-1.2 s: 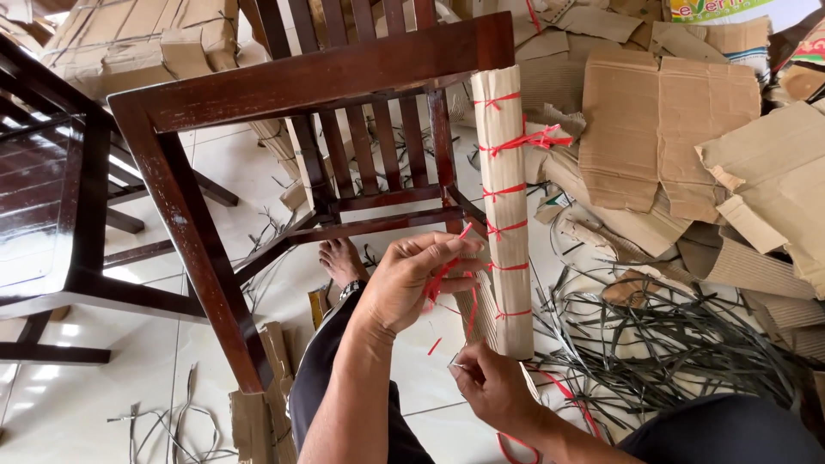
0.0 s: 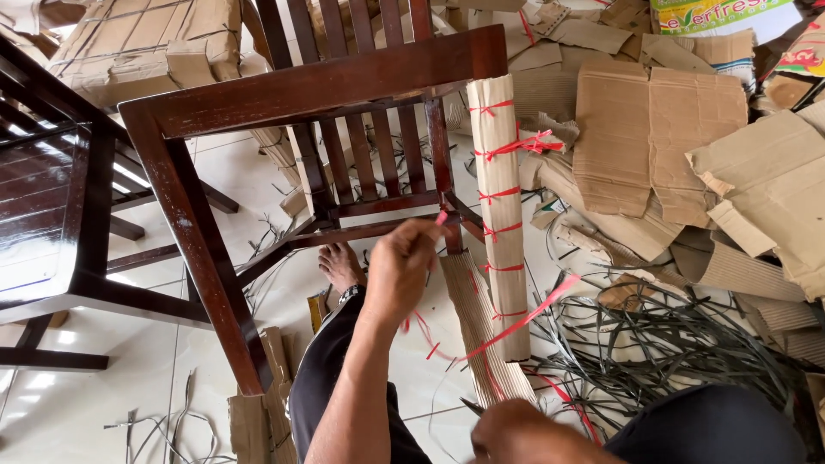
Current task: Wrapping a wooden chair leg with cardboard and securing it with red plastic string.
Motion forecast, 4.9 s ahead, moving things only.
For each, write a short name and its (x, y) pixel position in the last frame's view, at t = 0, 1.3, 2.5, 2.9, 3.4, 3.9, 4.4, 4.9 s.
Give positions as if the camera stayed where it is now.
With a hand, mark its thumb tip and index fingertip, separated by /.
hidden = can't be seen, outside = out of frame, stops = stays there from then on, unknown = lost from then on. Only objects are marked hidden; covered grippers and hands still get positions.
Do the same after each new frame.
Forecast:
red plastic string: (467, 354) (503, 314) (486, 276) (485, 268) (488, 315) (496, 339) (494, 316) (495, 264)
red-handled scissors: (482, 412) (511, 435) stops
left hand: (434, 232)/(450, 238) (497, 312)/(501, 320) (432, 299)/(427, 305) (390, 297)/(398, 297) (492, 382)/(481, 380) (489, 296)/(469, 335) (479, 292)/(471, 311) (450, 280)/(459, 285)
right hand: (480, 455)/(499, 449) (517, 314)/(517, 331) (585, 265)/(576, 266) (604, 277)/(592, 290) (520, 321)/(520, 331) (521, 329)/(511, 336) (525, 335)/(528, 345) (559, 308)/(555, 317)

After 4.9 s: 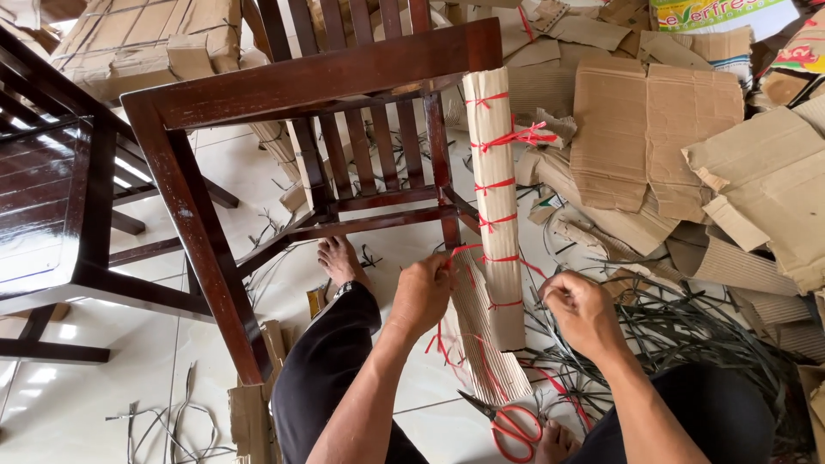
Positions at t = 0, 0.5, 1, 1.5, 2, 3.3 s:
red plastic string: (490, 256) (495, 261) (489, 263) (501, 283) stops
left hand: (445, 272)/(455, 277) (450, 272)/(459, 267) (437, 284)/(437, 290) (491, 297)/(482, 317) (481, 292)/(479, 300) (482, 293)/(486, 270)
right hand: (552, 300)/(548, 309) (559, 312)/(552, 327) (566, 301)/(560, 318) (516, 315)/(516, 320) (496, 322)/(498, 310) (493, 298)/(492, 288)

